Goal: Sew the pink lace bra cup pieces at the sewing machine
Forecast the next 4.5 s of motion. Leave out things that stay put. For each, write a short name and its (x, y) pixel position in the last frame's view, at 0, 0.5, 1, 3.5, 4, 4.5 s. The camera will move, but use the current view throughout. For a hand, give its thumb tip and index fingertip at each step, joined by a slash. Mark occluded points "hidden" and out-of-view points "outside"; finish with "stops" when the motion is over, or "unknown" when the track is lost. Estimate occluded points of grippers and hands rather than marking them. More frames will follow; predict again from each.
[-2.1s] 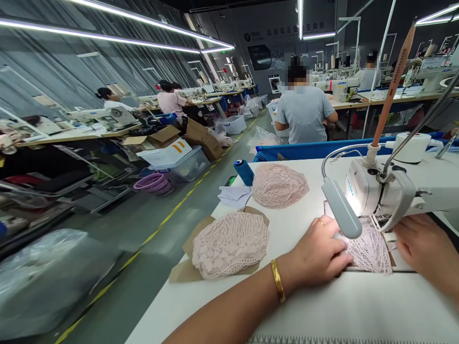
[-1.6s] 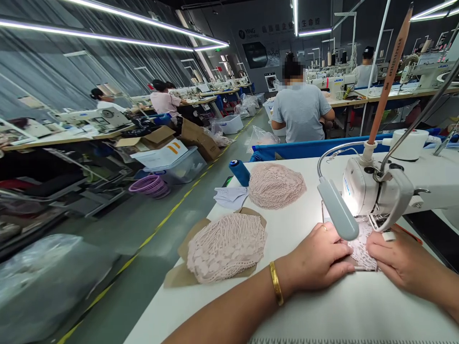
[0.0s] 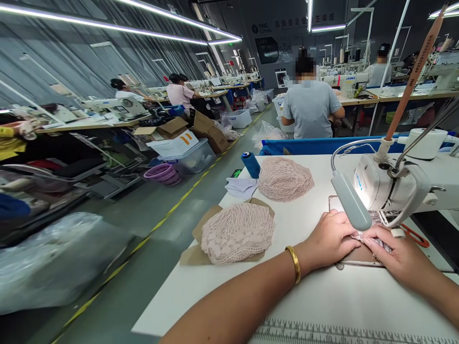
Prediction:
pink lace bra cup piece: (237, 231) (237, 231) (237, 231) (250, 240) (246, 236) (364, 319)
left hand: (361, 244)/(357, 240) (353, 251)/(352, 253) (352, 242)/(350, 245) (267, 243)/(259, 233) (255, 247)/(250, 254) (320, 247)/(324, 242)
right hand: (368, 240)/(364, 246) (377, 256)/(362, 256) (375, 246)/(362, 244) unknown

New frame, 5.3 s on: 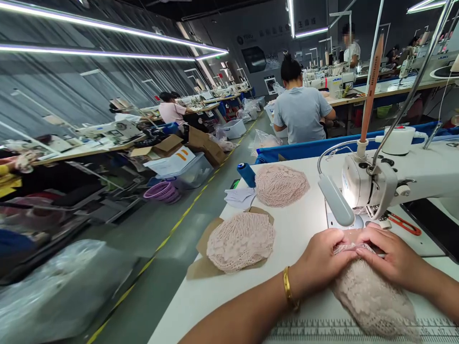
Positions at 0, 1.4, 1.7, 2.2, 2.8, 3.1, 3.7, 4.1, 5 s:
pink lace bra cup piece: (369, 291) (370, 286) (369, 287) (368, 287) (369, 291) (370, 290) (365, 279) (363, 275) (362, 264)
left hand: (358, 257)/(345, 253) (350, 259)/(355, 260) (353, 260)/(354, 263) (355, 261)/(356, 261) (353, 262)/(355, 264) (354, 263)/(357, 265) (353, 247)/(348, 243) (355, 248)/(353, 248) (356, 243)/(353, 236)
right hand: (361, 247)/(360, 252) (372, 261)/(362, 262) (373, 262)/(364, 266) (375, 262)/(362, 267) (368, 267)/(361, 264) (371, 262)/(364, 264) (354, 230)/(355, 239) (362, 240)/(352, 239) (366, 231)/(359, 230)

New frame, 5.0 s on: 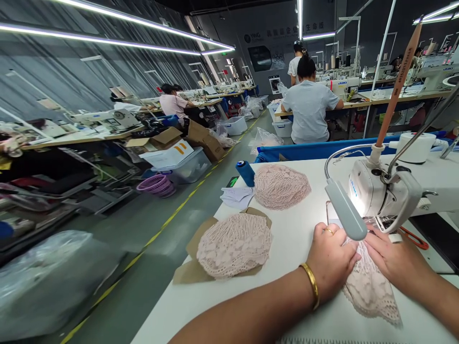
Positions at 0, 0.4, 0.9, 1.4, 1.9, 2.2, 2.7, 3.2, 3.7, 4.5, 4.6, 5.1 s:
pink lace bra cup piece: (368, 280) (368, 280) (366, 274) (362, 238) (360, 243) (358, 249) (361, 250) (363, 244) (356, 237) (362, 247) (362, 246) (361, 241)
left hand: (359, 254)/(356, 246) (359, 254)/(356, 247) (361, 303)/(352, 272) unknown
right hand: (371, 241)/(362, 240) (369, 238)/(363, 243) (366, 292)/(357, 260) (375, 236)/(366, 236) (375, 238)/(364, 240) (373, 251)/(366, 256) (370, 273)/(376, 280) (368, 256)/(368, 265) (373, 240)/(363, 243) (368, 273)/(370, 274) (368, 271)/(370, 271) (368, 259)/(359, 254)

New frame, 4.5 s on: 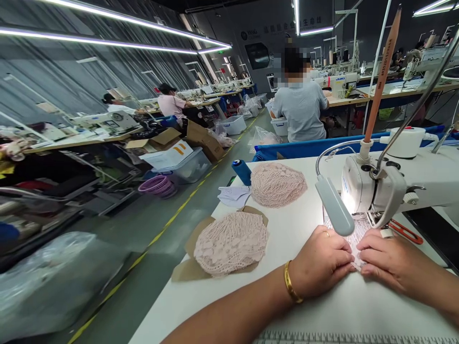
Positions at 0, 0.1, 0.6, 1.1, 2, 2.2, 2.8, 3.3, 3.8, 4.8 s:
pink lace bra cup piece: (356, 244) (356, 242) (356, 238) (356, 233) (358, 222) (358, 221) (347, 247) (354, 271) (342, 252) (362, 263)
left hand: (357, 269)/(352, 266) (356, 266)/(352, 264) (350, 251)/(349, 250) (347, 248)/(348, 252) (345, 239)/(345, 241) (345, 239)/(345, 241) (360, 266)/(335, 260) (348, 261)/(341, 259) (340, 243)/(340, 250) (349, 264)/(355, 264)
right hand: (362, 269)/(365, 269) (362, 267)/(364, 267) (362, 255)/(354, 250) (363, 251)/(356, 243) (363, 241)/(355, 234) (363, 240)/(356, 233) (367, 255)/(346, 247) (365, 246)/(355, 241) (359, 253)/(362, 261) (384, 251)/(376, 249)

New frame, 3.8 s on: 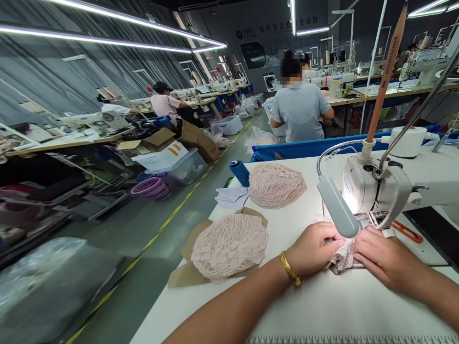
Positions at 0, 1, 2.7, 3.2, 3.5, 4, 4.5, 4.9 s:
pink lace bra cup piece: (344, 252) (364, 263) (361, 253) (357, 244) (359, 243) (356, 234) (350, 223) (337, 223)
left hand: (342, 244)/(342, 250) (352, 264)/(357, 264) (357, 267)/(354, 262) (351, 250)/(352, 245) (352, 264)/(353, 266) (348, 250)/(350, 251) (347, 239)/(346, 236) (326, 226)/(327, 232)
right hand: (361, 253)/(364, 260) (386, 250)/(378, 248) unknown

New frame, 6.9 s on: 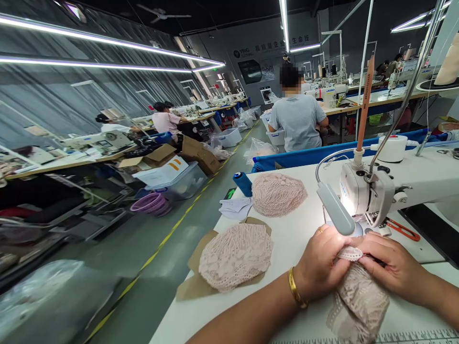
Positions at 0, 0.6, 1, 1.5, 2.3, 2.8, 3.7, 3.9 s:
pink lace bra cup piece: (358, 294) (359, 295) (361, 298) outside (377, 297) (379, 289) (382, 284) (382, 284)
left hand: (349, 257)/(352, 253) (350, 253)/(353, 255) (349, 252)/(352, 256) (413, 336)/(388, 328) (352, 249)/(347, 259) (355, 257)/(352, 253) (355, 251)/(352, 249) (355, 250)/(351, 247)
right hand: (362, 257)/(356, 264) (362, 258)/(355, 263) (364, 256)/(355, 254) (396, 309)/(409, 319) (366, 253)/(359, 257) (366, 249)/(353, 250) (366, 240)/(361, 245) (365, 237)/(361, 244)

